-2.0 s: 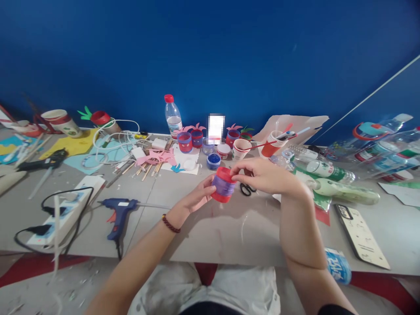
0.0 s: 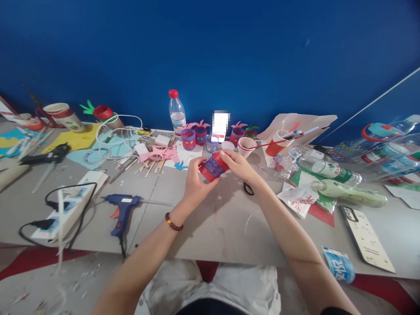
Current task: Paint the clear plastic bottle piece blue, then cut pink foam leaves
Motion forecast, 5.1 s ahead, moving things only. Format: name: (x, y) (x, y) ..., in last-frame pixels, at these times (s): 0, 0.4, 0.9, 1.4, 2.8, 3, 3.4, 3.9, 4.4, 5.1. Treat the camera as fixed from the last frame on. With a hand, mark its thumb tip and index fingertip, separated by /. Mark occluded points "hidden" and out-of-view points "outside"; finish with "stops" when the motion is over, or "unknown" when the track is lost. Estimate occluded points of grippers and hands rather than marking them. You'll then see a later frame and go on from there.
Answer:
red and purple painted bottle piece: (213, 167) (211, 162) (237, 142) (224, 161) (228, 175) stops
pink foam sheet with cutouts: (160, 154) (160, 154) (160, 154) (160, 154) (160, 154) (160, 154) (160, 154) (160, 154) (160, 154) (161, 135)
left hand: (220, 177)/(206, 161) (212, 169)/(194, 149) (178, 155)/(199, 149) (180, 156)/(193, 154) (251, 269)/(276, 232) (235, 247)/(239, 212) (147, 225)/(141, 211) (126, 233)/(122, 225) (150, 175)/(147, 169) (156, 140)/(154, 140)
right hand: (219, 151)/(214, 157) (220, 162)/(215, 150) (249, 142)/(238, 137) (232, 143)/(225, 150) (251, 198)/(243, 179) (269, 220)/(228, 195) (243, 221)/(227, 215) (223, 221)/(215, 220) (222, 221)/(214, 222) (219, 220)/(211, 223)

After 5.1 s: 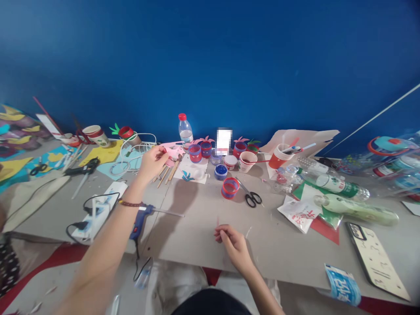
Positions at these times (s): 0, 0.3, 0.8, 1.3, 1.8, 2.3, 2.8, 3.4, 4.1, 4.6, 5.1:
pink foam sheet with cutouts: (172, 152) (186, 166) (189, 202) (160, 202) (157, 205) (179, 202) (201, 205) (200, 203) (205, 205) stops
blue leaf template: (187, 177) (187, 177) (187, 177) (187, 177) (198, 189) (211, 203) (228, 221) (208, 223) stops
left hand: (168, 157)/(167, 156) (175, 156)/(171, 156) (179, 188)/(178, 190) (145, 197)/(146, 199) (148, 198)/(149, 200) (178, 193)/(173, 196) (200, 186)/(198, 187) (187, 236)/(195, 232) (209, 253)/(210, 235) stops
right hand: (221, 230)/(215, 232) (218, 228)/(214, 225) (208, 205)/(208, 199) (191, 189)/(187, 185) (187, 180)/(184, 179) (223, 194)/(220, 193) (240, 225)/(237, 222) (219, 230)/(208, 227) (215, 233)/(209, 232) (214, 234)/(208, 231) (214, 234)/(207, 229)

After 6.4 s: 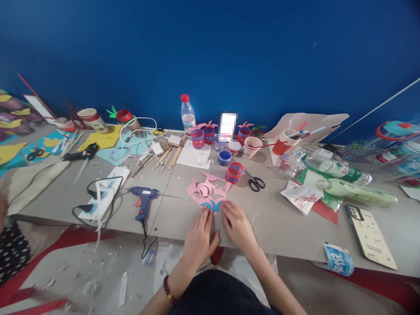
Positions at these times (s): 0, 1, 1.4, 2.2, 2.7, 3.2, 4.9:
right hand: (225, 215)/(217, 206) (225, 211)/(222, 198) (212, 206)/(208, 194) (227, 219)/(214, 211) stops

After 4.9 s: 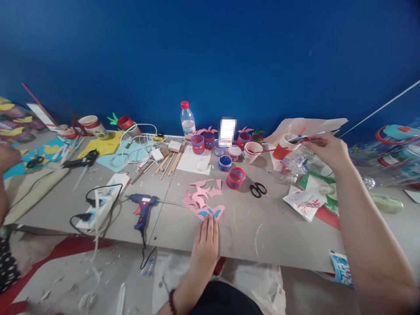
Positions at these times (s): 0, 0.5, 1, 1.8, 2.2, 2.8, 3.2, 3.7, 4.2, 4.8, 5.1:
pink foam sheet with cutouts: (203, 196) (204, 196) (204, 196) (204, 195) (204, 192) (204, 187) (205, 183) (206, 180) (199, 183) (199, 181) (203, 178)
blue leaf template: (209, 213) (210, 212) (209, 213) (209, 210) (209, 205) (211, 197) (213, 191) stops
pen: hidden (327, 131) (277, 188) (266, 209) (267, 210) (260, 220) (281, 234) (283, 222) hidden hidden hidden
left hand: (212, 238)/(216, 219) (213, 238)/(215, 220) (213, 239)/(215, 220) (231, 254)/(217, 217) (231, 239)/(216, 211) (227, 228)/(217, 203) (227, 221)/(217, 196) (227, 213)/(218, 192) (225, 212)/(219, 199) (226, 212)/(219, 197) (226, 212)/(219, 193)

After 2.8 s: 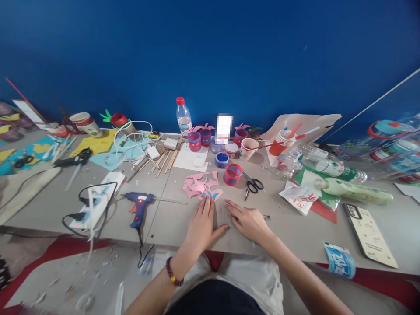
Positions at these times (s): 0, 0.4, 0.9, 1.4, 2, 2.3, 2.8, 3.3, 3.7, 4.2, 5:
pink foam sheet with cutouts: (201, 185) (202, 180) (203, 178) (196, 180) (196, 178) (200, 176) (197, 175) (195, 175) (197, 176) (195, 173) (200, 168)
blue leaf template: (208, 194) (210, 188) (211, 185) (210, 185) (210, 185) (209, 185) (209, 185) (205, 185) stops
pen: (257, 215) (278, 228) (279, 216) hidden hidden hidden hidden hidden hidden hidden (224, 182)
left hand: (225, 225)/(214, 199) (225, 217)/(214, 193) (224, 209)/(215, 189) (223, 209)/(217, 196) (223, 209)/(217, 194) (223, 208)/(216, 190) stops
right hand: (236, 216)/(225, 206) (253, 218)/(244, 207) (271, 212)/(266, 199) (201, 175)/(201, 170) (202, 175)/(201, 175) (200, 167)/(202, 162) (194, 159)/(195, 152) (198, 184)/(196, 173) (201, 168)/(198, 165) (198, 168)/(191, 157) (211, 182)/(210, 178)

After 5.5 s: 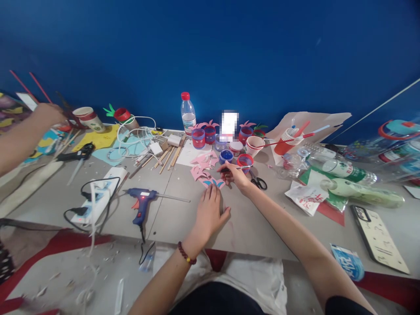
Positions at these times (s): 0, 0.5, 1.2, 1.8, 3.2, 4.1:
pen: (234, 167) (218, 167) stops
right hand: (224, 162)/(220, 170) (202, 168)/(211, 173) (201, 169)/(210, 176) (202, 170)/(210, 177) (207, 170)/(213, 176) (209, 170)/(215, 176)

